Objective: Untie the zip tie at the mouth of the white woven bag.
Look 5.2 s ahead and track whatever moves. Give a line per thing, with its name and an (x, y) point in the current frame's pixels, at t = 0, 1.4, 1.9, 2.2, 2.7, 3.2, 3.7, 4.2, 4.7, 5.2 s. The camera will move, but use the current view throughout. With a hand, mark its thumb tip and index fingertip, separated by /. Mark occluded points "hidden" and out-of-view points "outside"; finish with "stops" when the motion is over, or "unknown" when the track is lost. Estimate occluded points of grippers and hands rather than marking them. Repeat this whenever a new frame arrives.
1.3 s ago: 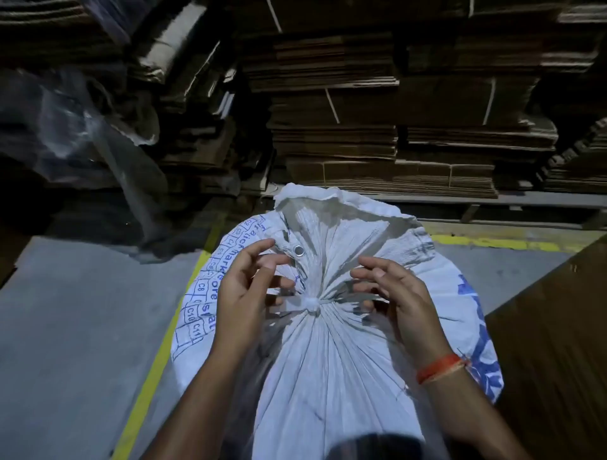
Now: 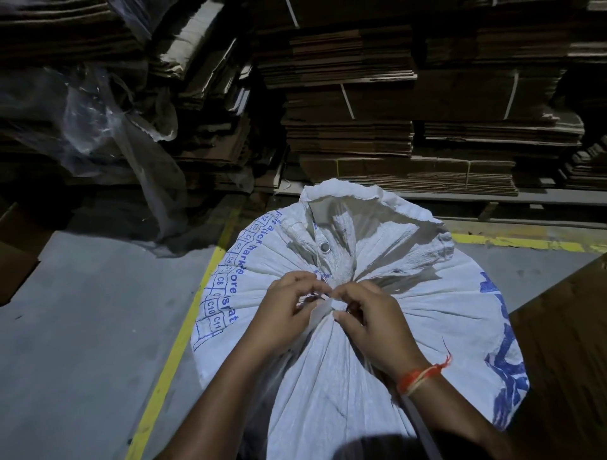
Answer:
white zip tie: (335, 304) (338, 312) stops
left hand: (320, 302)/(330, 292) (326, 304)/(326, 303) (326, 305)/(326, 306) (327, 304)/(326, 307) (325, 304)/(326, 309) (325, 301)/(328, 303) (324, 308)/(332, 304) (329, 308)/(337, 306) (327, 306)/(332, 302) (329, 308)/(335, 307)
right hand: (336, 313)/(332, 297) (338, 319)/(344, 310) stops

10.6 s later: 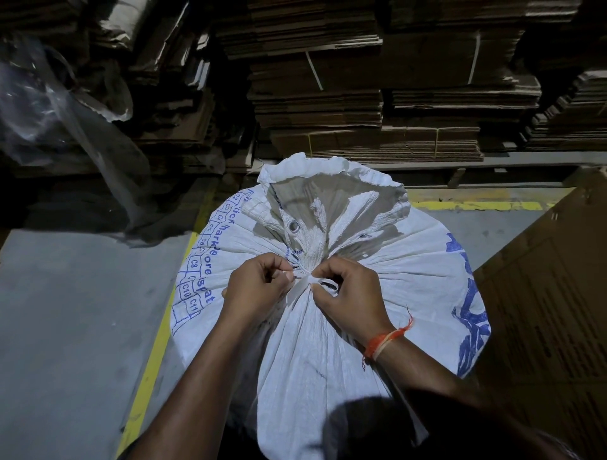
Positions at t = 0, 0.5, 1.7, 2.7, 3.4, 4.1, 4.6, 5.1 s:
left hand: (291, 274)/(292, 275) (294, 276)/(295, 275) (294, 276)/(295, 277) (315, 283)/(298, 272) (306, 282)/(299, 277) (306, 282)/(299, 278) (306, 283)/(299, 279) (302, 287)/(301, 276)
right hand: (316, 285)/(315, 279) (316, 284)/(316, 281) (315, 284)/(315, 280) (314, 285)/(325, 287) (310, 288)/(325, 290) (319, 289)/(321, 292) (323, 292)/(327, 296) (321, 275)/(341, 298)

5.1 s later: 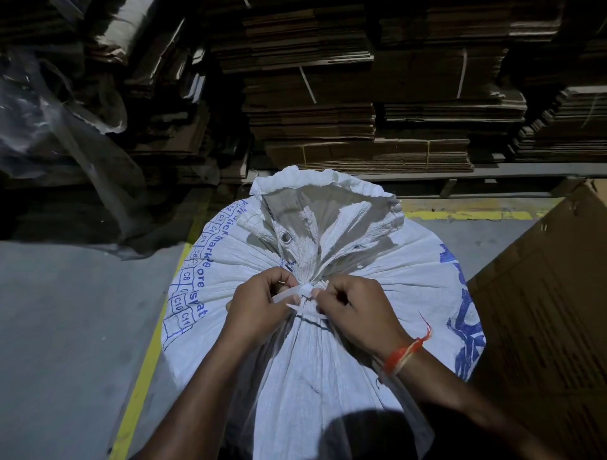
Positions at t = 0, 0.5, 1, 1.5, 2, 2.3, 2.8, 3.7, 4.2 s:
left hand: (296, 300)/(295, 288) (321, 293)/(302, 289) (312, 299)/(297, 294) stops
right hand: (315, 288)/(335, 311) (319, 295)/(327, 303) (319, 297)/(325, 305) (316, 299)/(325, 310) (321, 300)/(327, 306) (320, 298)/(326, 305) (319, 300)/(323, 308) (321, 298)/(326, 308) (321, 305)/(324, 309)

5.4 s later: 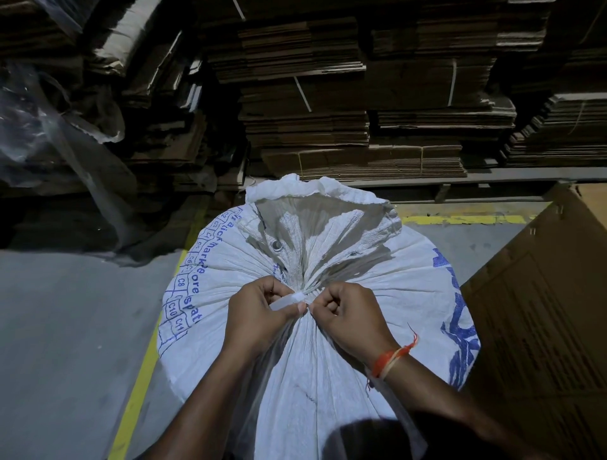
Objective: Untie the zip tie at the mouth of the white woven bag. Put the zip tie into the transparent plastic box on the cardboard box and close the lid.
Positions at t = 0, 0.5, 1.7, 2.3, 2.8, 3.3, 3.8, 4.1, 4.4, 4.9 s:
white zip tie: (301, 296) (300, 295) (300, 294) (301, 295) (303, 296) (297, 302) (315, 310) (332, 310) (351, 315) (374, 324)
left hand: (307, 307)/(292, 303) (306, 307)/(292, 303) (306, 307)/(291, 303) (308, 309)/(294, 302) (311, 308)/(295, 304) (287, 291)/(291, 296) (307, 302)/(302, 301) (293, 298)/(294, 297) (277, 294)/(285, 288) (342, 321)/(356, 295)
right hand: (314, 304)/(320, 313) (324, 310)/(327, 317) (325, 308)/(327, 314) (312, 308)/(316, 311) (312, 295)/(319, 301) (299, 292)/(326, 284) (308, 298)/(316, 300) (329, 298)/(331, 299) (346, 299)/(346, 290) (381, 339)/(373, 338)

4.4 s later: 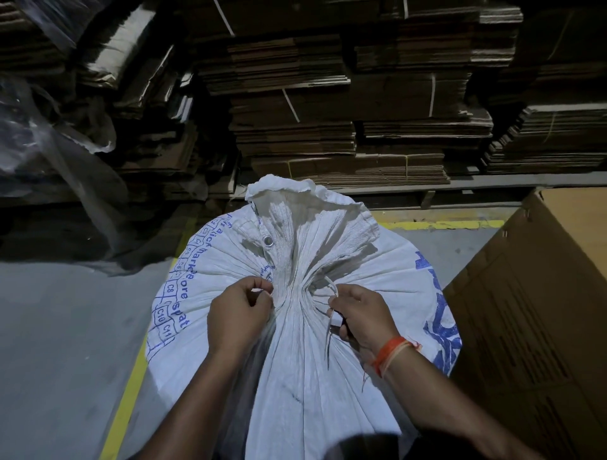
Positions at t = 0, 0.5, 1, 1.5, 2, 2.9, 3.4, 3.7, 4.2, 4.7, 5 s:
white zip tie: (335, 316) (356, 323) (390, 330) (396, 296) (399, 288) (410, 246) (523, 218) outside outside outside outside
left hand: (263, 296)/(272, 291) (326, 321)/(339, 296) (304, 274)/(312, 274) (342, 257)/(341, 261) (326, 283)/(337, 281) (371, 260)/(373, 256) (445, 251)/(452, 233) outside outside outside outside
right hand: (330, 300)/(331, 292) (363, 337)/(355, 337) (392, 322)/(388, 323) (398, 306)/(395, 312) (411, 304)/(411, 309) (426, 297)/(425, 283) (559, 310)/(554, 298) outside outside outside outside

